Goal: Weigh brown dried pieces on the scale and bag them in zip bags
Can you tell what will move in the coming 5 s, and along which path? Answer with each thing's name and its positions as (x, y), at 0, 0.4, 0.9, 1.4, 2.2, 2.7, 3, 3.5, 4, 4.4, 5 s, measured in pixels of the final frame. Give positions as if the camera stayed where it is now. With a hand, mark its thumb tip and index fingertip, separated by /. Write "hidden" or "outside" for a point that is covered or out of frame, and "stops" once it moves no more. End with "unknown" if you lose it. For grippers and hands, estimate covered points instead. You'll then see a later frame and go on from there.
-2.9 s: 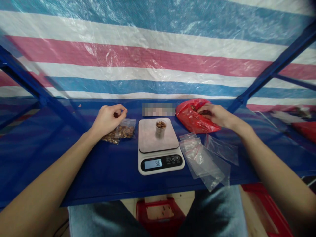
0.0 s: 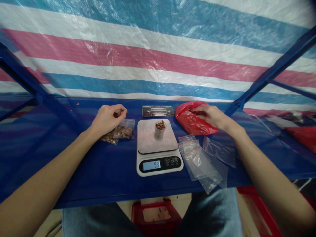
small clear zip bag: hidden hidden hidden (195, 156) (192, 135) (174, 103) (170, 108) (167, 115) (166, 115) (163, 117) (161, 118)
left hand: (126, 112)/(125, 115) (126, 112)/(125, 116) (127, 112)/(125, 116) (126, 112)/(125, 116) (124, 108)/(123, 112) (176, 95)/(173, 99) (170, 104)/(165, 109) (160, 110)/(170, 105) (160, 113)/(172, 108) (158, 112)/(176, 99) (158, 112)/(173, 102)
right hand: (196, 114)/(190, 114) (196, 114)/(190, 115) (196, 113)/(192, 114) (197, 150)/(192, 146) (199, 122)/(193, 127) (182, 91)/(180, 92) (178, 107)/(176, 105) (174, 126)/(166, 123) (169, 123)/(162, 121) (169, 126)/(156, 120) (169, 125)/(157, 120)

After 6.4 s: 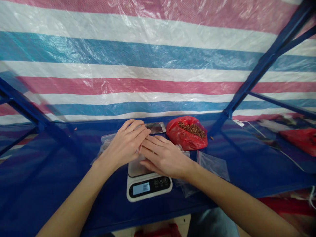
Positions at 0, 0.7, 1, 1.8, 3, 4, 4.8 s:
small clear plastic cup: hidden (149, 150) (150, 145) (146, 135) (165, 118) (166, 139) (166, 139)
small clear zip bag: (140, 141) (134, 133) (134, 134) (141, 138) (136, 145) (149, 138) (150, 137)
left hand: (140, 140)/(152, 133) (137, 130)/(138, 128) (139, 130)/(141, 128) (144, 137)/(144, 132) (144, 128)/(142, 124) (153, 129)/(150, 129) (145, 125)/(147, 132)
right hand: (140, 160)/(138, 149) (147, 161)/(146, 140) (147, 152)/(147, 142) (145, 138)/(139, 130) (165, 117)/(158, 113) (152, 126)/(157, 135) (157, 127)/(158, 136)

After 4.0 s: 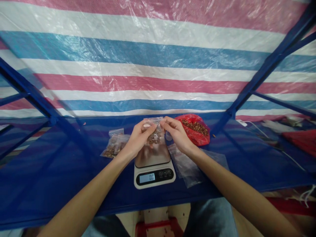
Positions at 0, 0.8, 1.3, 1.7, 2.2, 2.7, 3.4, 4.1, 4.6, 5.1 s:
small clear zip bag: (155, 133) (155, 132) (158, 137) (158, 142) (156, 133) (121, 144) stops
left hand: (159, 125)/(156, 125) (151, 121)/(152, 127) (155, 125)/(156, 130) (161, 129)/(160, 133) (152, 121)/(152, 126) (114, 130)/(113, 125) (109, 123)/(113, 120) (111, 124)/(116, 127) stops
right hand: (158, 122)/(162, 130) (162, 123)/(163, 132) (159, 126)/(159, 131) (158, 129)/(159, 136) (161, 123)/(163, 129) (192, 128)/(190, 127) (196, 130)/(189, 129) (193, 125)/(186, 127) (189, 122)/(187, 122) (174, 121)/(173, 121)

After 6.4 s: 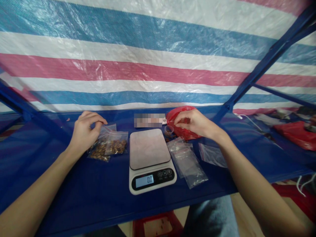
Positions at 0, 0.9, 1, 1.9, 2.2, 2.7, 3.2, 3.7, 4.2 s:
right hand: (176, 126)/(175, 128) (169, 140)/(168, 143) (168, 139)/(169, 142) (174, 136)/(172, 138) (170, 126)/(166, 124) (172, 137)/(169, 136) (170, 130)/(169, 131) (178, 127)/(175, 128) (189, 142)/(188, 145)

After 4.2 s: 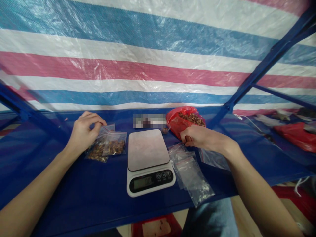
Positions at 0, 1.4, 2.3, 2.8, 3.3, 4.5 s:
left hand: (100, 121)/(106, 127) (100, 121)/(106, 127) (100, 121)/(106, 127) (101, 122)/(106, 128) (101, 124)/(107, 128) (94, 128)/(105, 125)
right hand: (188, 143)/(188, 146) (205, 121)/(206, 123) (201, 117)/(203, 119) (196, 125)/(201, 125) (211, 130)/(214, 130) (190, 116)/(186, 118)

